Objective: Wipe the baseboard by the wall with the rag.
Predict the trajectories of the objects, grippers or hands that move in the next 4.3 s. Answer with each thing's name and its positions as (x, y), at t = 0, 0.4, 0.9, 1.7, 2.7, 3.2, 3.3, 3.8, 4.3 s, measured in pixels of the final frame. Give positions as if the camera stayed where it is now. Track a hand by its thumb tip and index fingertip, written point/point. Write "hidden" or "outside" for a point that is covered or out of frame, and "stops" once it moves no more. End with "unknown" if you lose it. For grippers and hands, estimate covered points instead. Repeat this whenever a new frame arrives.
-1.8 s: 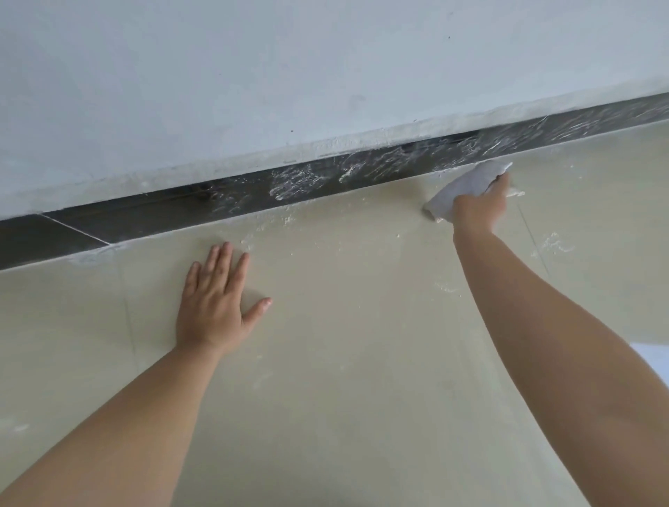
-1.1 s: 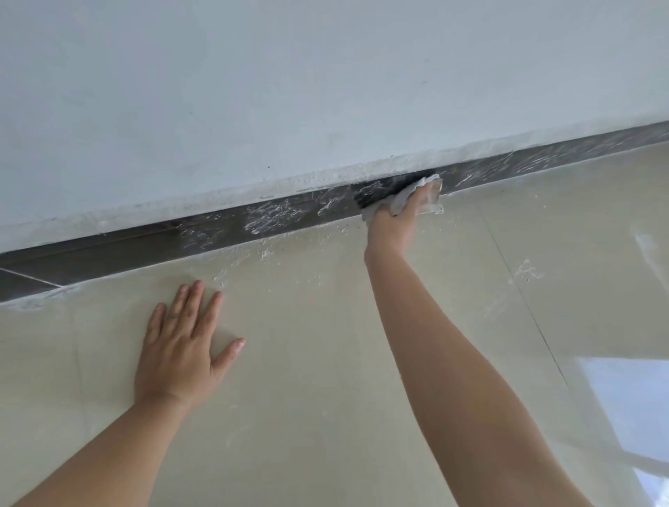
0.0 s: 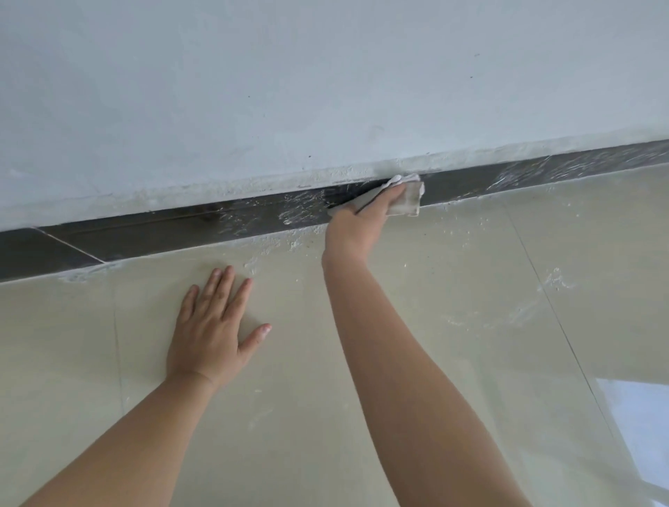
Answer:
white folded rag: (383, 195) (397, 207) (402, 191) (456, 198) (365, 202) (292, 225) (304, 225) (258, 231) (237, 216)
left hand: (275, 312)/(243, 285) (271, 306)/(241, 295) (273, 306)/(242, 292) (271, 302)/(240, 298) (123, 371)/(96, 335) (117, 372)/(103, 328) (110, 376)/(100, 324) stops
right hand: (349, 215)/(398, 188) (376, 207)/(421, 200) (369, 201)/(427, 178) (437, 218)/(451, 194) (332, 225)/(384, 192) (262, 251)/(308, 212) (280, 251)/(323, 214) (235, 243)/(273, 213) (192, 241)/(256, 196)

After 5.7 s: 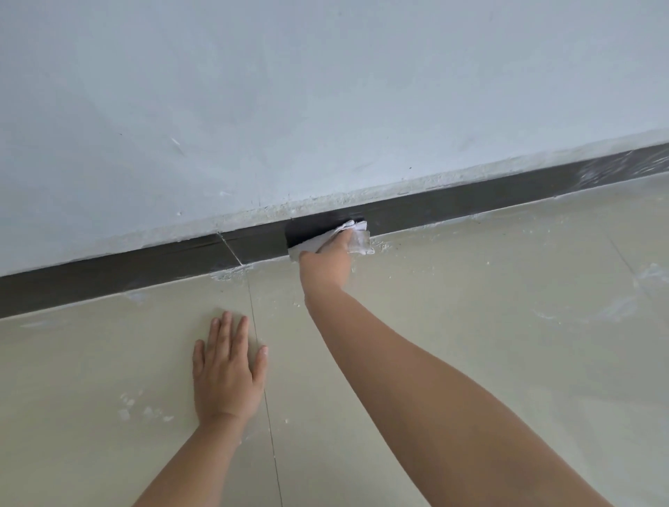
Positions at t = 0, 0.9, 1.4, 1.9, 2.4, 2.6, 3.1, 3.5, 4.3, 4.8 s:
white folded rag: (330, 238) outside outside (609, 171) (629, 165) (584, 180) (620, 166) (560, 185) (630, 168) (623, 176)
left hand: (264, 346)/(242, 321) (456, 281)/(444, 249) (558, 265)/(530, 240) (526, 248)/(503, 223) (533, 258)/(490, 244) (529, 258)/(489, 246) (523, 258)/(488, 251) (531, 257)/(486, 246) (545, 242)/(488, 250) (530, 244)/(487, 258)
right hand: (308, 259)/(347, 228) outside (658, 197)/outside (590, 182)/(605, 161) (607, 179)/(633, 154) (567, 192)/(585, 168) (594, 179)/(632, 147) (538, 198)/(559, 174) (602, 183)/(634, 156) (599, 190)/(618, 166)

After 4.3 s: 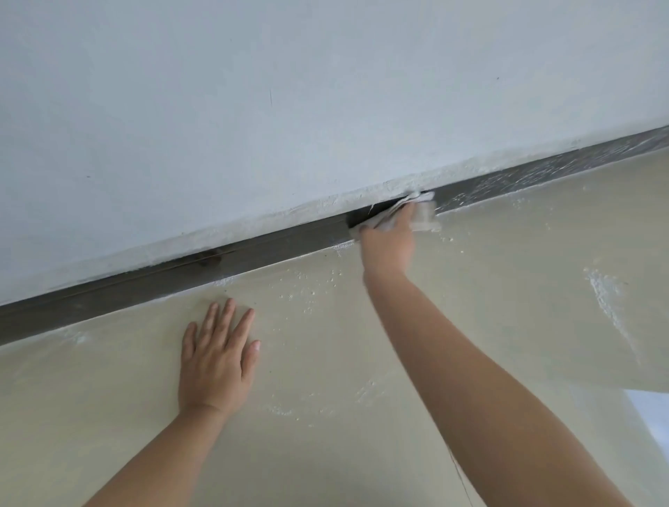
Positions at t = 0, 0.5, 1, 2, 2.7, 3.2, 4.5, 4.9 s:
white folded rag: (398, 214) (404, 219) (377, 230) (534, 223) (525, 195) (499, 193) (460, 211) (558, 174)
left hand: (262, 328)/(248, 318) (259, 325)/(248, 328) (259, 324)/(248, 294) (431, 298)/(429, 314) (404, 276)/(385, 249) (403, 286)/(369, 298) (404, 283)/(368, 287) (402, 284)/(372, 281)
right hand: (367, 233)/(406, 198) (377, 237)/(404, 205) (374, 253)/(378, 234) (545, 228)/(531, 202) (508, 210)/(531, 171) (469, 207)/(518, 178) (434, 217)/(477, 197) (525, 188)/(568, 163)

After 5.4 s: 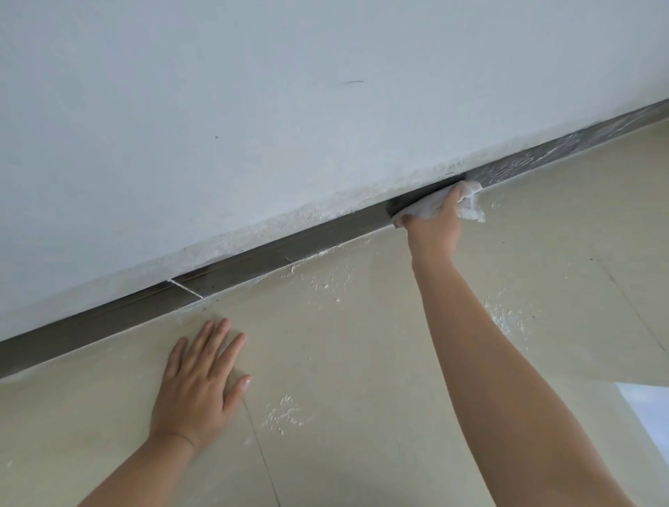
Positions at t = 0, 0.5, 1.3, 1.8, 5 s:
white folded rag: (439, 203) (461, 189) (400, 225) (444, 237) (511, 180)
left hand: (250, 357)/(238, 339) (248, 357)/(237, 336) (249, 356)/(231, 349) (283, 311)/(275, 283) (425, 271)/(388, 280)
right hand: (404, 220)/(459, 185) (421, 207)/(477, 174) (377, 236)/(408, 207) (407, 273)/(453, 217) (487, 193)/(508, 173)

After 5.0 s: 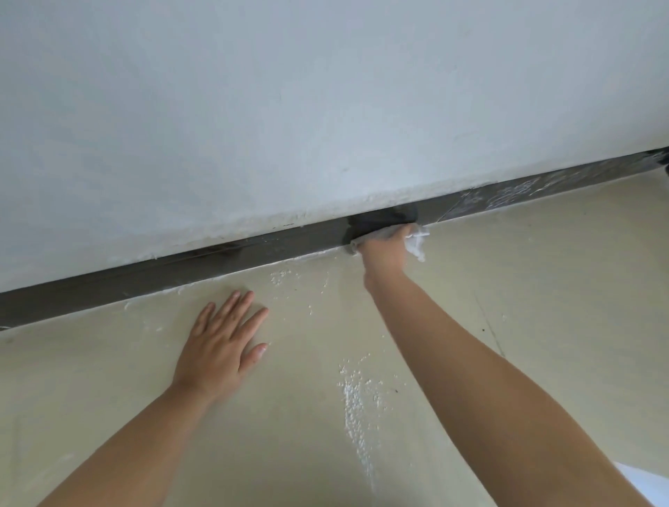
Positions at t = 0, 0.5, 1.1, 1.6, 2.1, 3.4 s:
white folded rag: (392, 234) (444, 213) (328, 247) (517, 229) (552, 206) (524, 203)
left hand: (267, 326)/(249, 326) (267, 326)/(247, 324) (268, 327)/(250, 333) (323, 323)/(331, 292) (385, 282)/(395, 247) (409, 292)/(386, 280)
right hand: (359, 246)/(395, 224) (412, 224)/(460, 208) (309, 266)/(352, 225) (480, 246)/(532, 212) (524, 229)/(562, 192) (491, 212)/(521, 192)

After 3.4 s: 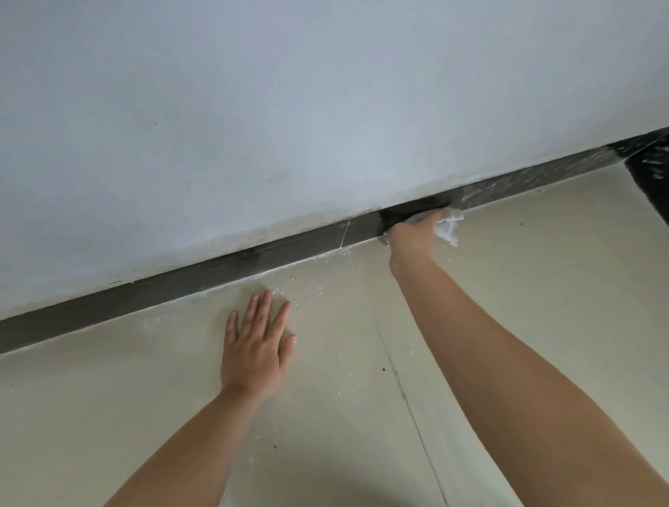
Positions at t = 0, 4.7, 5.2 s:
white folded rag: (431, 222) (449, 215) hidden
left hand: (292, 334)/(285, 314) (401, 295)/(376, 281) (400, 288)/(371, 293)
right hand: (392, 235)/(432, 209) (426, 240)/(452, 195) unknown

